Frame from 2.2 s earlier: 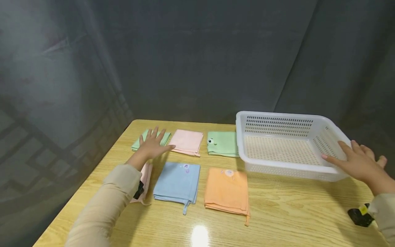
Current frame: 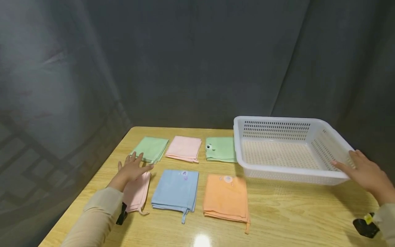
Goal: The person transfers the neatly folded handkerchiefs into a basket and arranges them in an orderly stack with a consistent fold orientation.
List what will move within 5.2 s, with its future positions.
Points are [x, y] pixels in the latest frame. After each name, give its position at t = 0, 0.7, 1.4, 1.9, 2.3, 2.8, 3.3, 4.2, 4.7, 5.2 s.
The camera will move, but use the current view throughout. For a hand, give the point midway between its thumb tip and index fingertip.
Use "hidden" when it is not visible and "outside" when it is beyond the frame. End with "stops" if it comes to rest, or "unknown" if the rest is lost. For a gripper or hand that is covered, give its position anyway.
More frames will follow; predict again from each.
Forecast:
pink folded handkerchief with black patch: [135, 191] [135, 191] [135, 191] [135, 191] [135, 191] [135, 191] [136, 191] [137, 187] [136, 187] [139, 183]
left hand: [147, 160] [142, 166] [140, 172] [137, 174] [135, 176] [132, 178] [130, 178] [129, 173] [128, 171] [128, 168]

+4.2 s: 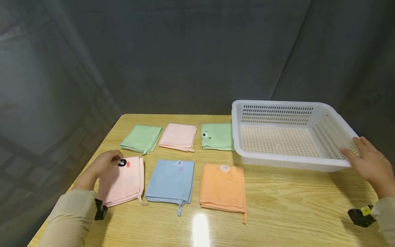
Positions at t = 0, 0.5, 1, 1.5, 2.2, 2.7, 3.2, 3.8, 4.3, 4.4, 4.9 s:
pink folded handkerchief with black patch: [121, 180] [120, 180] [123, 177] [124, 172] [125, 164] [127, 158] [131, 153] [132, 149] [136, 146] [137, 145] [140, 142]
left hand: [120, 162] [119, 160] [119, 157] [118, 152] [118, 147] [118, 143] [122, 138] [123, 134] [125, 131] [126, 130] [131, 127]

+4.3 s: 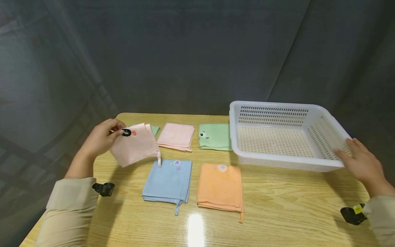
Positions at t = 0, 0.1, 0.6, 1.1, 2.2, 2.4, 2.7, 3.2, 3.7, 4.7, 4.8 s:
pink folded handkerchief with black patch: [134, 145] [135, 145] [139, 141] [147, 135] [160, 131] [161, 130] [166, 129] [172, 128] [177, 126] [188, 126] [188, 126]
left hand: [123, 130] [124, 130] [129, 126] [137, 120] [149, 115] [151, 113] [155, 113] [160, 112] [166, 110] [178, 109] [179, 109]

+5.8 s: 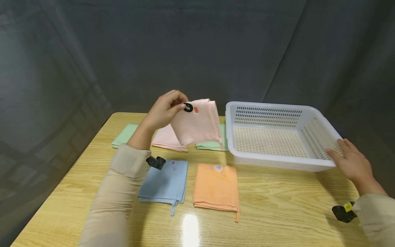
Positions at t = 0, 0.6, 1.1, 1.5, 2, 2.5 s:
pink folded handkerchief with black patch: [196, 122] [203, 120] [206, 119] [210, 118] [216, 117] [222, 117]
left hand: [188, 104] [195, 102] [199, 100] [203, 100] [209, 98] [214, 98]

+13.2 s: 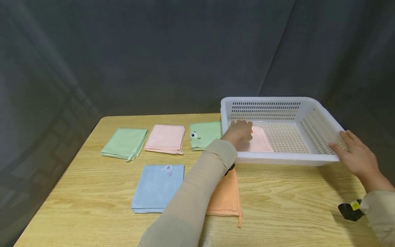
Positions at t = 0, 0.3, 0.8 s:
left hand: [254, 132] [255, 131] [260, 127]

